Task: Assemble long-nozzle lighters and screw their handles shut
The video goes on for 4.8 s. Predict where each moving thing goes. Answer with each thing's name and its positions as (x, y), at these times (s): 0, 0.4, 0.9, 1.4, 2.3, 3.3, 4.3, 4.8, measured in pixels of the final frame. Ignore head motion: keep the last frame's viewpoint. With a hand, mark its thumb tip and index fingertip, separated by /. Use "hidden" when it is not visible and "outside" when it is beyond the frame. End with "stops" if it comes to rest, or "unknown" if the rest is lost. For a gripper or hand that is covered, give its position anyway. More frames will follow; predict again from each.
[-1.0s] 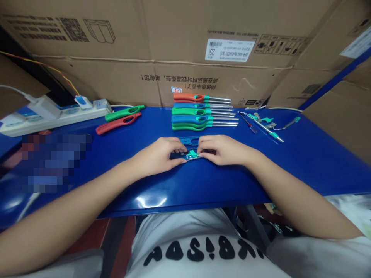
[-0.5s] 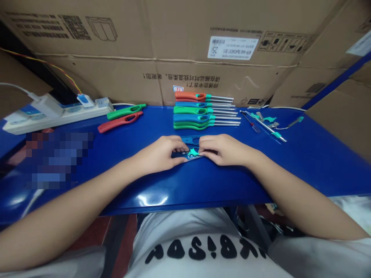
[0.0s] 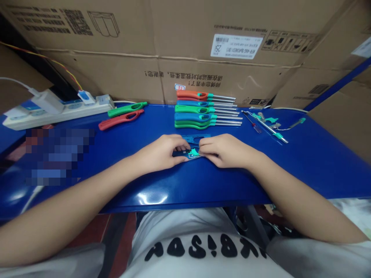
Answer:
small piezo igniter with wire: (261, 116) (261, 116) (261, 116) (261, 116) hidden (263, 99) (186, 129) (191, 139)
left hand: (187, 158)/(190, 151) (188, 158)/(193, 149) (190, 152)/(193, 150) (190, 151)/(194, 150) (191, 150)/(193, 150) (182, 159)/(195, 146) (193, 133)/(191, 138) (191, 137)/(191, 142)
right hand: (205, 154)/(205, 161) (202, 157)/(199, 148) (199, 157)/(195, 149) (198, 155)/(194, 149) (232, 112)/(231, 114) (260, 106)/(262, 108) (195, 162)/(194, 162) (197, 142)/(200, 142)

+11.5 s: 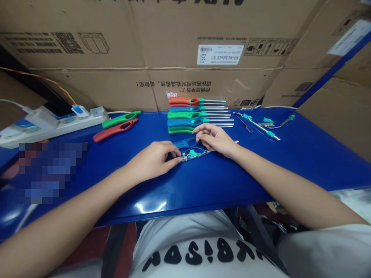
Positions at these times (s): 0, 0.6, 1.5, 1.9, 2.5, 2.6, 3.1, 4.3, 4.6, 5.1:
blue handle cover half: (185, 144) (185, 144) (185, 144) (185, 144) (185, 144) (185, 144) (185, 144) (187, 139) (187, 142) (183, 153)
left hand: (182, 160)/(182, 159) (182, 161)/(184, 161) (182, 160)/(183, 159) (183, 161)/(183, 161) (181, 162)/(182, 159) (183, 160)/(182, 156) (185, 162)/(195, 158) (181, 154)/(191, 149) (178, 148)/(185, 139) (179, 161)/(184, 150)
right hand: (196, 137)/(194, 133) (187, 153)/(186, 146) (186, 154)/(186, 145) (186, 154)/(185, 145) (193, 148)/(190, 144) (197, 150)/(194, 147) (205, 154)/(200, 154) (199, 139)/(201, 139) (194, 139)/(195, 138) (195, 157)/(189, 148)

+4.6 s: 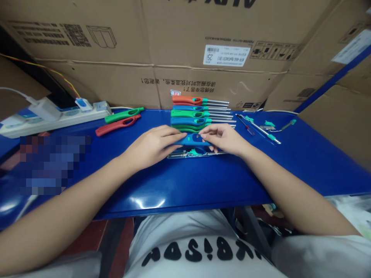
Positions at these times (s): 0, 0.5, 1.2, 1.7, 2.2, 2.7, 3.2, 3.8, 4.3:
blue long-nozzle lighter body: (196, 154) (195, 154) (195, 154) (195, 154) (193, 147) (194, 140) (192, 145) (193, 139) (192, 133)
blue handle cover half: (191, 140) (186, 151) (186, 153) (186, 153) (187, 145) (187, 139) (184, 146) (185, 137) (182, 134)
left hand: (180, 146)/(187, 137) (180, 159)/(185, 149) (178, 158)/(182, 151) (178, 159)/(181, 153) (183, 151)/(180, 147) (179, 146)/(179, 139) (186, 140)/(180, 154) (180, 145)/(179, 138) (176, 141)/(175, 135)
right hand: (197, 138)/(198, 137) (197, 156)/(191, 147) (196, 158)/(191, 148) (197, 158)/(191, 147) (197, 148)/(198, 147) (200, 143)/(201, 140) (201, 144)/(194, 137) (200, 144)/(197, 132) (211, 134)/(210, 132)

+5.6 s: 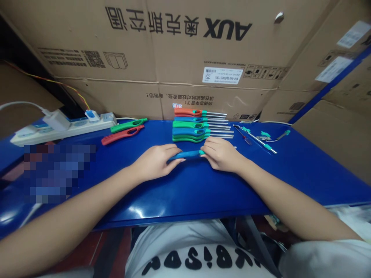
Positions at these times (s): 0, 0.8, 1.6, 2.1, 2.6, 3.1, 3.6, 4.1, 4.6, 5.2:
blue long-nozzle lighter body: (194, 154) (202, 156) (200, 157) (204, 153) (206, 153) (205, 160) (208, 161) (208, 161) (201, 161) (203, 161)
blue handle cover half: (186, 154) (190, 156) (189, 156) (176, 153) (175, 152) (193, 160) (195, 160) stops
small screwdriver with dark red handle: (244, 137) hidden (263, 96) (167, 165) (169, 160) (198, 138) (207, 133) (204, 134) (194, 144) (193, 141)
left hand: (184, 160)/(183, 156) (180, 160)/(182, 153) (175, 160)/(180, 151) (176, 160)/(181, 151) (177, 160)/(181, 152) (182, 167)/(186, 155) (187, 153)/(185, 152) (189, 156)/(187, 156) (191, 168)/(189, 168) (194, 168)/(192, 167)
right hand: (201, 154)/(202, 156) (217, 141)/(221, 146) (255, 101)/(254, 100) (172, 164)/(170, 164) (175, 158)/(174, 157) (202, 126)/(203, 134) (208, 121)/(209, 129) (205, 121)/(208, 130) (193, 142)/(193, 143) (197, 141)/(191, 124)

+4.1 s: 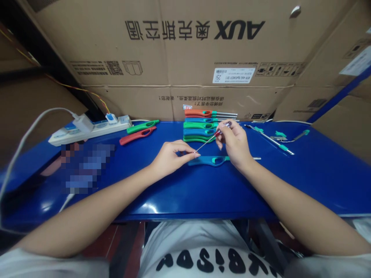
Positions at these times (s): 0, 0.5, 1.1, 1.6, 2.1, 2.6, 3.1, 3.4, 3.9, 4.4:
blue long-nozzle lighter body: (219, 161) (212, 161) (214, 160) (218, 160) (215, 160) (213, 164) (208, 167) stops
blue handle cover half: (207, 160) (206, 160) (208, 160) (209, 160) (208, 160) (205, 164) (203, 168) stops
small screwdriver with dark red handle: (217, 134) (209, 143) (209, 140) (216, 132) (211, 138) (210, 140) (204, 147) (202, 148) stops
left hand: (201, 156)/(198, 155) (202, 167)/(200, 167) (205, 168)/(204, 166) (203, 159)/(203, 157) (202, 162)/(201, 154) (201, 172)/(204, 159) (203, 176)/(205, 165) stops
right hand: (217, 121)/(220, 130) (205, 142)/(204, 142) (209, 140)/(203, 124) (218, 129)/(217, 112) (210, 138)/(208, 122) (207, 139)/(207, 122) (201, 149)/(196, 133) (200, 150)/(194, 135) (200, 152)/(191, 136) (200, 153)/(192, 138)

